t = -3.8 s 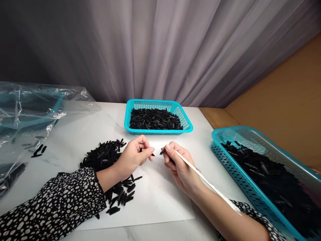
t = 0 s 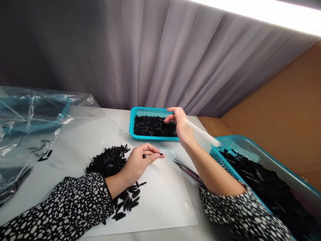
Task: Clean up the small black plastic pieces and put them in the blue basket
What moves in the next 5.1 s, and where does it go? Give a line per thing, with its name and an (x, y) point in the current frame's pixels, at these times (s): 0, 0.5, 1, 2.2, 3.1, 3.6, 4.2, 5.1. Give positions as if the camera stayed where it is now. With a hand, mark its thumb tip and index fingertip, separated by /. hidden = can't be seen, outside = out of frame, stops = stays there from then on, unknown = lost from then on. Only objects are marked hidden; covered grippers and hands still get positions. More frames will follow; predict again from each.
white-handled craft knife: (201, 132) (211, 199) (211, 198) (198, 201) (194, 200) (195, 200) (225, 198) (210, 207)
small black plastic piece: (160, 154) (163, 156) (164, 156) (165, 158) (166, 160) (166, 159) (163, 160) (163, 161)
left hand: (162, 152)/(158, 154) (162, 157)/(162, 156) (163, 158)/(163, 157) (166, 160)/(164, 160) (165, 157)/(163, 163) (166, 156)/(164, 163) (165, 159)/(164, 159) (163, 160)/(164, 162)
right hand: (176, 108)/(164, 113) (171, 164)/(174, 167) (169, 164)/(171, 167) (171, 163)/(170, 170) (168, 160)/(165, 162) (169, 159)/(168, 164) (191, 159)/(173, 154) (171, 171)/(172, 174)

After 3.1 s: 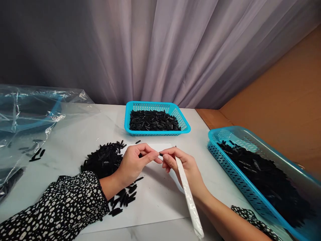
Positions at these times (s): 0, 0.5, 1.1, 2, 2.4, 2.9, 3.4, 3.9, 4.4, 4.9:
white-handled craft knife: (188, 194) (189, 194) (219, 192) (205, 201) (197, 199) (218, 185) (203, 199) (207, 201) (190, 206) (192, 206)
left hand: (159, 152)/(158, 158) (160, 152)/(158, 158) (159, 154)/(159, 154) (158, 155)/(159, 157) (160, 156)/(158, 157) (162, 156)/(161, 156) (162, 156)/(161, 157) (162, 157)/(161, 158) (166, 158)/(161, 159) (168, 156)/(162, 161)
right hand: (163, 155)/(160, 157) (164, 154)/(162, 159) (186, 153)/(167, 149) (166, 167)/(166, 169) (166, 164)/(165, 167) (183, 148)/(185, 155) (174, 171)/(173, 176) (171, 170)/(171, 176) (169, 171)/(163, 177) (174, 162)/(167, 168)

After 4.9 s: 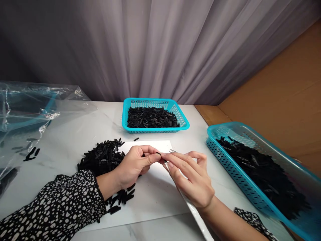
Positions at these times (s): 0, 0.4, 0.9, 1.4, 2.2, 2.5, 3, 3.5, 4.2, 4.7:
white-handled craft knife: (190, 204) (192, 198) (223, 188) (273, 153) (164, 178) (167, 179) (187, 180) (174, 181) (186, 179) (197, 170)
handful of small black plastic pieces: (143, 155) (143, 155) (142, 155) (141, 158) (142, 159) (138, 148) (137, 148) (138, 149) (147, 145) (149, 150)
small black plastic piece: hidden hidden hidden hidden (156, 152) (156, 149) (156, 148) (157, 150) (162, 149) hidden
left hand: (165, 154)/(160, 158) (165, 154)/(160, 159) (163, 156)/(160, 158) (148, 146)/(151, 142) (151, 144)/(155, 149) (158, 145)/(154, 149) (155, 146)/(153, 147) (157, 147)/(154, 148) (154, 146)/(157, 139) (153, 151)/(156, 136)
right hand: (171, 160)/(164, 166) (171, 160)/(164, 166) (168, 160)/(169, 167) (233, 132)/(235, 143) (158, 153)/(158, 155) (158, 152)/(157, 150) (172, 145)/(165, 145) (160, 152)/(158, 147) (165, 147)/(163, 147) (164, 143)/(160, 145)

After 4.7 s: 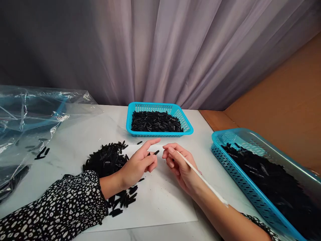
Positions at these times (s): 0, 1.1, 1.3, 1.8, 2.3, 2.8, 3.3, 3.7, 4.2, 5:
white-handled craft knife: (201, 176) (196, 182) (198, 175) (199, 179) (199, 181) (201, 180) (201, 180) (202, 184) (203, 184) (204, 185)
left hand: (157, 154)/(160, 140) (162, 153)/(158, 154) (161, 150)/(164, 152) (161, 150)/(162, 147) (163, 156)/(161, 154) (158, 147)/(160, 144) (161, 151)/(160, 150) (160, 151)/(158, 149) (159, 151)/(156, 149) (161, 155)/(163, 149)
right hand: (167, 147)/(163, 148) (169, 148)/(170, 157) (169, 146)/(168, 156) (170, 146)/(166, 152) (162, 151)/(162, 157) (164, 151)/(165, 160) (164, 151)/(165, 162) (164, 153)/(161, 154) stops

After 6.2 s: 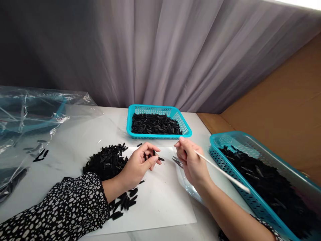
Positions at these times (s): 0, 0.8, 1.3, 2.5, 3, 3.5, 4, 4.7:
white-handled craft knife: (220, 170) (208, 194) (207, 198) (184, 209) (188, 205) (204, 209) (205, 211) (207, 211)
handful of small black plastic pieces: (148, 155) (146, 159) (147, 160) stops
left hand: (160, 155)/(159, 151) (157, 157)/(158, 155) (157, 158)/(160, 157) stops
right hand: (179, 135)/(175, 146) (166, 163)/(170, 168) (164, 167)/(166, 172) (164, 169)/(161, 174) (167, 166)/(163, 168) (172, 171)/(170, 173) (168, 172)/(166, 174) (174, 172)/(173, 178)

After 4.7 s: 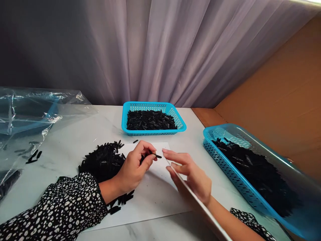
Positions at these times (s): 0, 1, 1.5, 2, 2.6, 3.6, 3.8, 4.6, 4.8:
white-handled craft knife: (198, 199) (210, 174) (174, 188) (175, 176) (178, 176) (191, 177) (192, 175) (192, 176) (200, 173)
small black plastic piece: hidden hidden (151, 159) (151, 154) (162, 151) (165, 151) (166, 151) (164, 149) (167, 148)
left hand: (153, 155)/(154, 153) (143, 108)/(142, 109) (153, 170)/(155, 136) (151, 160)/(154, 130) (157, 147)/(154, 135) (164, 152)/(164, 149) (163, 151)/(162, 149) (147, 153)/(158, 143) (153, 147)/(157, 143)
right hand: (168, 166)/(166, 171) (172, 154)/(173, 162) (161, 157)/(156, 153) (160, 152)/(158, 152) (165, 149)/(163, 148) (170, 148)/(168, 154) (170, 146)/(168, 153) (168, 145)/(167, 152) (171, 143)/(171, 155)

